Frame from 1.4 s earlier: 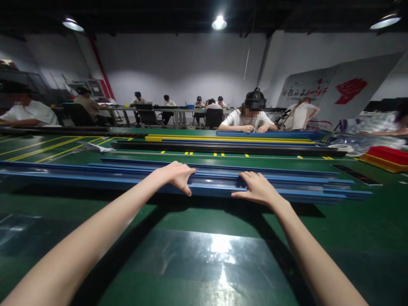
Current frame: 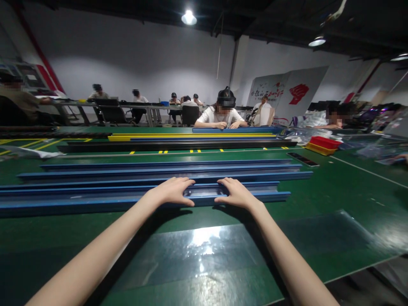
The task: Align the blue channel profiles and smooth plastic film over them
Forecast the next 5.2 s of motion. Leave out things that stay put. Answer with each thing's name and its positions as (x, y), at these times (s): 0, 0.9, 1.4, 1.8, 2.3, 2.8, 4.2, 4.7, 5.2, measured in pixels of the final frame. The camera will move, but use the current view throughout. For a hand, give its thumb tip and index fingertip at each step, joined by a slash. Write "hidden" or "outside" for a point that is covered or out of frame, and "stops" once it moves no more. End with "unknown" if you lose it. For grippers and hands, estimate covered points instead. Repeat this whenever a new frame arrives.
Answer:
long blue channel profile: (143, 199) (145, 203) (141, 202) (137, 200) (132, 201) (129, 200) (123, 202) stops
left hand: (193, 206)/(195, 182) (225, 202)/(217, 186) (213, 201)/(206, 186) (206, 197)/(201, 183) (191, 199)/(189, 183) (210, 190)/(206, 184) (202, 187)/(199, 186) stops
right hand: (215, 201)/(216, 183) (227, 200)/(228, 183) (235, 197)/(239, 180) (228, 194)/(233, 183) (231, 196)/(234, 181) (216, 198)/(224, 185) (225, 197)/(227, 182) unknown

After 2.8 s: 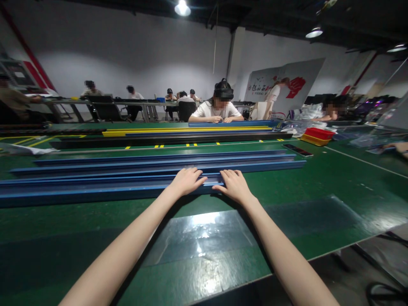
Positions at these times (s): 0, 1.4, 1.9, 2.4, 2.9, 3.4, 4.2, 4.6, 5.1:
long blue channel profile: (124, 190) (117, 192) (117, 192) (113, 192) (114, 192) (111, 193) (113, 192) stops
clear plastic film strip: (150, 242) (150, 242) (150, 242) (150, 242) (150, 242) (150, 242) (154, 242) (155, 239) (156, 224)
left hand: (206, 179)/(202, 175) (198, 177)/(195, 177) (198, 177)/(195, 177) (198, 177)/(195, 176) (198, 178)/(196, 176) (207, 175)/(207, 177) (207, 226)/(204, 218) (207, 223)/(204, 218) (205, 206)/(204, 205)
right hand: (212, 187)/(219, 175) (220, 185)/(223, 171) unknown

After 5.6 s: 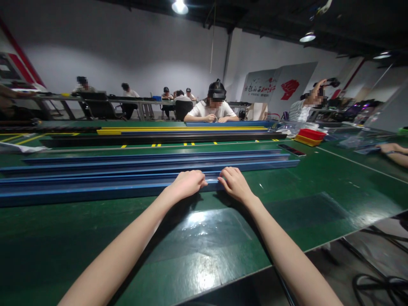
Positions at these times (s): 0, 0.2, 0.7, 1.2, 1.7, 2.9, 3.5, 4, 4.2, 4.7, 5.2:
clear plastic film strip: (159, 204) (160, 200) (156, 190) (149, 184) (144, 182) (133, 182) (128, 183) (125, 184) (122, 183) (120, 185) (118, 184)
left hand: (206, 182)/(201, 186) (206, 179)/(202, 184) (198, 186)/(193, 185) (186, 177)/(188, 178) (183, 170)/(195, 169) (192, 172)/(197, 169) (195, 174)/(198, 172) (195, 171)/(197, 170) (199, 173)/(201, 172) (200, 177)/(202, 174) (195, 172)/(192, 176)
right hand: (218, 178)/(219, 179) (217, 179)/(219, 182) (228, 172)/(228, 176) (235, 170)/(233, 172) (225, 173)/(224, 166) (211, 185)/(207, 175) (219, 178)/(217, 175) (214, 179)/(214, 173) (216, 179)/(215, 173) (216, 179)/(215, 174) (219, 177)/(219, 176)

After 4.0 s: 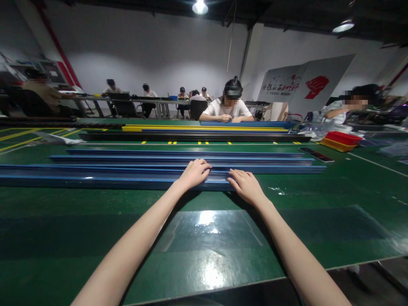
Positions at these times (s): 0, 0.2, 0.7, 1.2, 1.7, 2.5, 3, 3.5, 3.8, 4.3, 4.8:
clear plastic film strip: (145, 177) (143, 176) (141, 177) (140, 176) (140, 176) (140, 177) (139, 177) (137, 177) stops
left hand: (209, 170)/(211, 169) (213, 172)/(215, 171) (214, 176)/(216, 174) (209, 171)/(206, 175) (219, 178)/(218, 177) (215, 174)/(213, 174) (217, 176)/(216, 176) (217, 174)/(213, 177) (219, 178)/(219, 178) (213, 173)/(210, 175) (219, 179)/(217, 179)
right hand: (229, 179)/(228, 174) (230, 179)/(230, 174) (230, 180)/(229, 175) (233, 178)/(233, 177) (228, 182)/(225, 177) (231, 179)/(231, 178) (233, 178)/(232, 178) (233, 179)/(232, 179) (231, 180)/(228, 179) (235, 176)/(236, 178) (232, 180)/(230, 177)

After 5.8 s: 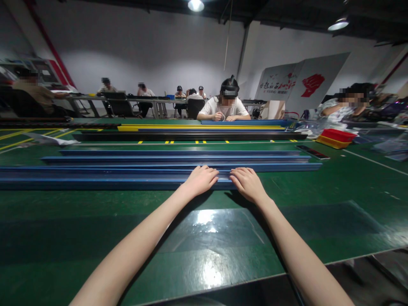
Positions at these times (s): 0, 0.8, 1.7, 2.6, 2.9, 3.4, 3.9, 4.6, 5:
left hand: (218, 178)/(218, 176) (220, 181)/(220, 178) (219, 178)/(216, 176) (218, 175)/(212, 175) (220, 179)/(218, 175) (218, 176)/(212, 176) (225, 188)/(220, 177) (218, 187)/(220, 180) (218, 188)/(218, 180)
right hand: (230, 177)/(229, 176) (227, 180)/(226, 177) (229, 178)/(228, 177) (232, 176)/(232, 176) (229, 179)/(227, 173) (246, 168)/(241, 169) (240, 171)/(236, 175) (239, 173)/(237, 176) (241, 170)/(241, 176)

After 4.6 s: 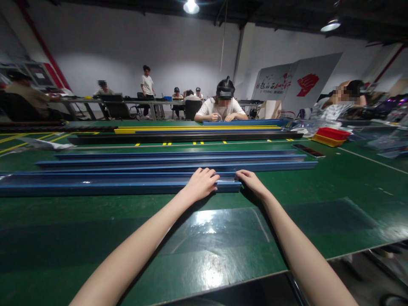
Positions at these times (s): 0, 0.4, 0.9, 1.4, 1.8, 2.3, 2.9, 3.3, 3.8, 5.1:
left hand: (216, 188)/(218, 180) (216, 189)/(216, 181) (217, 190)/(217, 181) (217, 189)/(211, 182) (214, 184)/(211, 183) (214, 184)/(211, 185) stops
right hand: (236, 173)/(235, 176) (238, 171)/(239, 176) (235, 175)/(237, 180) (235, 175)/(237, 180) (235, 176)/(237, 180) (235, 175)/(237, 180) (235, 176)/(237, 181) (235, 176)/(237, 181) (236, 177)/(237, 182) (235, 178)/(238, 185)

